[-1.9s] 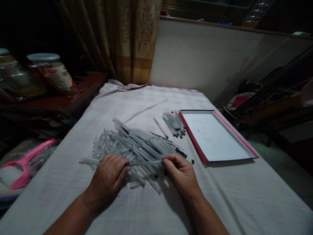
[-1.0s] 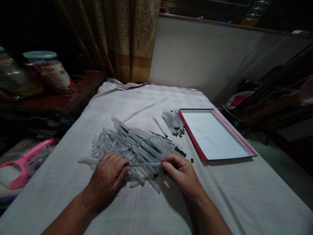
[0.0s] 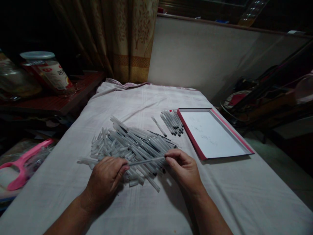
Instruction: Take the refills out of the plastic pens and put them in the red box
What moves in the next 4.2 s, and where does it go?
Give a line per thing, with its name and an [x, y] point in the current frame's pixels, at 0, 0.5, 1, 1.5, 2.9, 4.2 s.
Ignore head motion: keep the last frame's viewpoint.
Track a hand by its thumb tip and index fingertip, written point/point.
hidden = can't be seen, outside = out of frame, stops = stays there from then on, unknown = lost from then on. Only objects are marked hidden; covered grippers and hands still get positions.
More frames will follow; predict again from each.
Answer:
translucent plastic pen: [145, 161] [141, 158] [142, 160] [127, 147] [141, 153] hidden
translucent plastic pen: [159, 127] [159, 127] [159, 127] [159, 127] [159, 127] [144, 159]
left hand: [126, 166]/[126, 168] [125, 164]/[126, 163] [126, 165]/[126, 163] [112, 154]/[111, 150] [124, 157]/[131, 148] [127, 167]/[131, 161]
right hand: [169, 157]/[168, 157] [182, 148]/[180, 149] [166, 157]/[161, 159] [173, 153]/[171, 154] [155, 159]/[154, 157] [161, 152]/[160, 157]

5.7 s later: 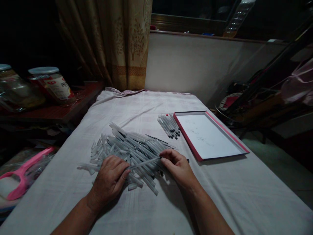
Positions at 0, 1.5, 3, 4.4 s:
left hand: [128, 170]/[129, 170] [123, 169]/[127, 168] [116, 162]/[119, 162] [119, 163]/[125, 157]
right hand: [160, 159]/[160, 157] [161, 158]/[157, 161] [171, 151]/[169, 155] [165, 131]/[167, 128]

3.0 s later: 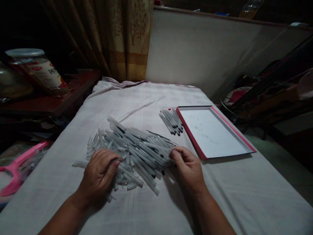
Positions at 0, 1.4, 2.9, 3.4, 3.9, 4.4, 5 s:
translucent plastic pen: hidden [165, 121] [139, 165] [139, 164] [139, 165] [139, 166] [135, 163]
left hand: [113, 160]/[117, 160] [117, 161]/[123, 155] [120, 170]/[122, 167] [121, 169]/[123, 165] [121, 170]/[124, 166] [122, 170]/[124, 167] [119, 167]/[120, 164]
right hand: [174, 150]/[171, 154] [167, 126]/[169, 123] [158, 166]/[150, 160] [160, 163]/[156, 161] [160, 164]/[157, 164] [159, 165]/[156, 164] [184, 150]/[182, 153]

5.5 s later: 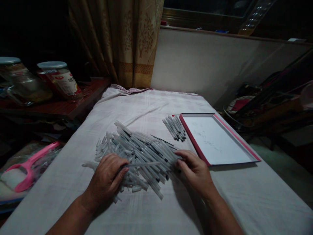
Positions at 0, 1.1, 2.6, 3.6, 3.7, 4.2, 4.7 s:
translucent plastic pen: [142, 164] [149, 166] [147, 157] hidden hidden hidden hidden
translucent plastic pen: hidden hidden hidden [173, 129] [166, 132] [148, 167] [148, 167]
left hand: [125, 168]/[128, 164] [132, 173]/[134, 169] [126, 162]/[133, 153] [120, 160]/[125, 151] [122, 161]/[126, 151] [132, 171]/[132, 167] [130, 170]/[130, 168]
right hand: [180, 160]/[174, 156] [170, 163]/[172, 175] [171, 157]/[169, 158] [181, 136]/[180, 137] [179, 140]/[177, 142] [168, 161]/[170, 175] [167, 167]/[163, 165]

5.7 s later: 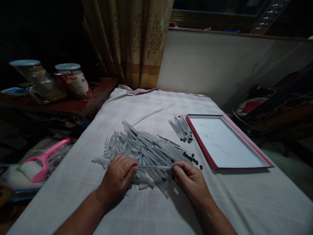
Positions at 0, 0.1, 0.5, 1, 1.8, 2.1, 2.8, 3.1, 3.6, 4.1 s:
translucent plastic pen: [155, 167] [154, 166] [153, 165] [154, 164] [136, 150] [144, 156] [157, 170] [153, 171] [142, 154] hidden
left hand: [136, 167]/[137, 167] [136, 167]/[137, 167] [134, 165]/[135, 168] [137, 166]/[138, 163] [124, 155]/[124, 152] [130, 160]/[129, 157] [140, 175]/[144, 170] [140, 173]/[138, 178] [126, 153]/[128, 155] [130, 154]/[135, 144]
right hand: [172, 167]/[171, 169] [172, 168]/[171, 169] [180, 163]/[179, 163] [195, 158]/[191, 157] [193, 157]/[191, 163] [187, 159]/[184, 160] [173, 162]/[172, 180] [171, 169]/[170, 177] [187, 157]/[184, 155] [184, 142]/[180, 141]

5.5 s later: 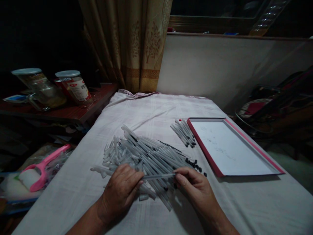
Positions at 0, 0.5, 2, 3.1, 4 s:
translucent plastic pen: [158, 176] [157, 177] [152, 173] [156, 177] [160, 179]
left hand: [140, 182]/[144, 178] [140, 183]/[142, 182] [135, 176]/[135, 176] [139, 178]/[140, 174] [142, 182]/[146, 176]
right hand: [176, 175]/[173, 178] [175, 178]/[172, 177] [189, 168]/[187, 166] [178, 177]/[177, 188] [178, 177]/[181, 194]

